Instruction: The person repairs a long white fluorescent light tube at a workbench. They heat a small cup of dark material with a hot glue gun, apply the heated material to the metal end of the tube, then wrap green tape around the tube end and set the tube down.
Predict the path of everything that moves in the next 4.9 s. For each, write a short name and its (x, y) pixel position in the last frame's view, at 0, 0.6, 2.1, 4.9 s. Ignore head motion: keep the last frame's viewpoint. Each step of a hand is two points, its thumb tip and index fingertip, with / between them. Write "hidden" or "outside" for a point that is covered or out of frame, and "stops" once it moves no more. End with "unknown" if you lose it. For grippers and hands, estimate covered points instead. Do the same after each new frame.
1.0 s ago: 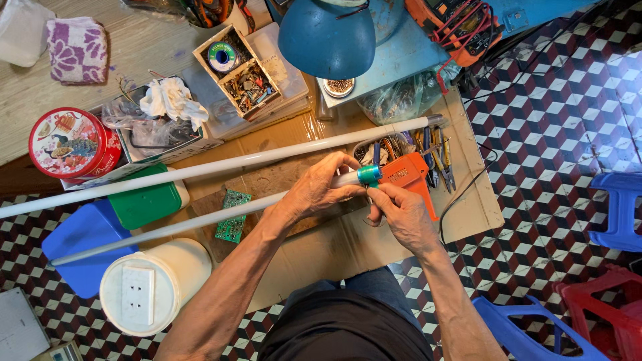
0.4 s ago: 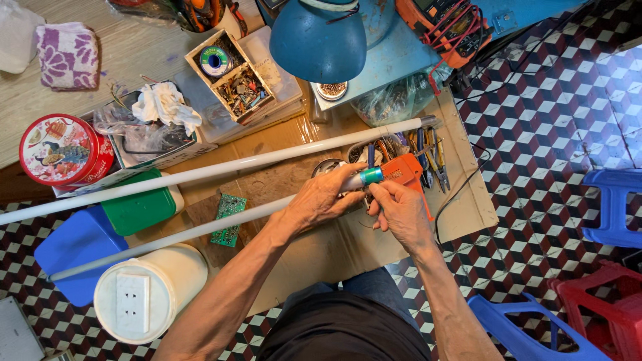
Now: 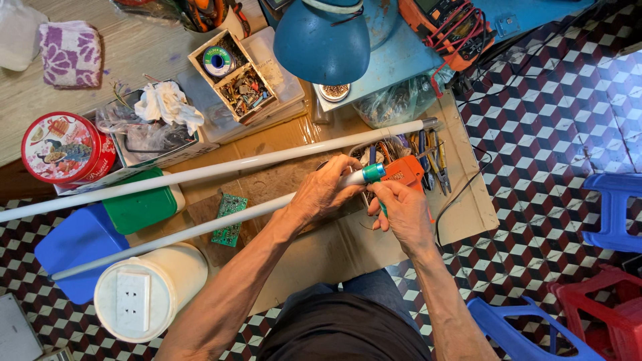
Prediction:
white fluorescent tube with green end: (219, 223) (220, 222) (244, 206) (226, 163)
white plastic bucket with socket on lid: (148, 293) (148, 293) (148, 293) (116, 258)
left hand: (361, 191)/(356, 167) (360, 187)/(355, 164) (341, 181)/(340, 147) (121, 295)/(122, 284)
right hand: (377, 186)/(367, 192) (375, 181)/(367, 187) (386, 149)/(382, 156) (431, 109)/(429, 113)

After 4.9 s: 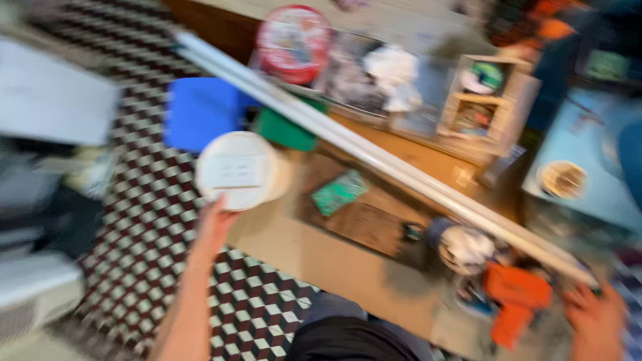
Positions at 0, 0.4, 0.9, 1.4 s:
white fluorescent tube with green end: (371, 160) (319, 145) (363, 163) (363, 163)
white plastic bucket with socket on lid: (244, 170) (227, 182) (233, 171) (225, 168)
left hand: (219, 197)/(219, 184) (212, 204)/(220, 190) (212, 197)/(210, 182) (194, 192)/(200, 183)
right hand: (588, 264)/(580, 264) (577, 258)/(569, 257) (538, 306)/(532, 302) (521, 310)/(518, 306)

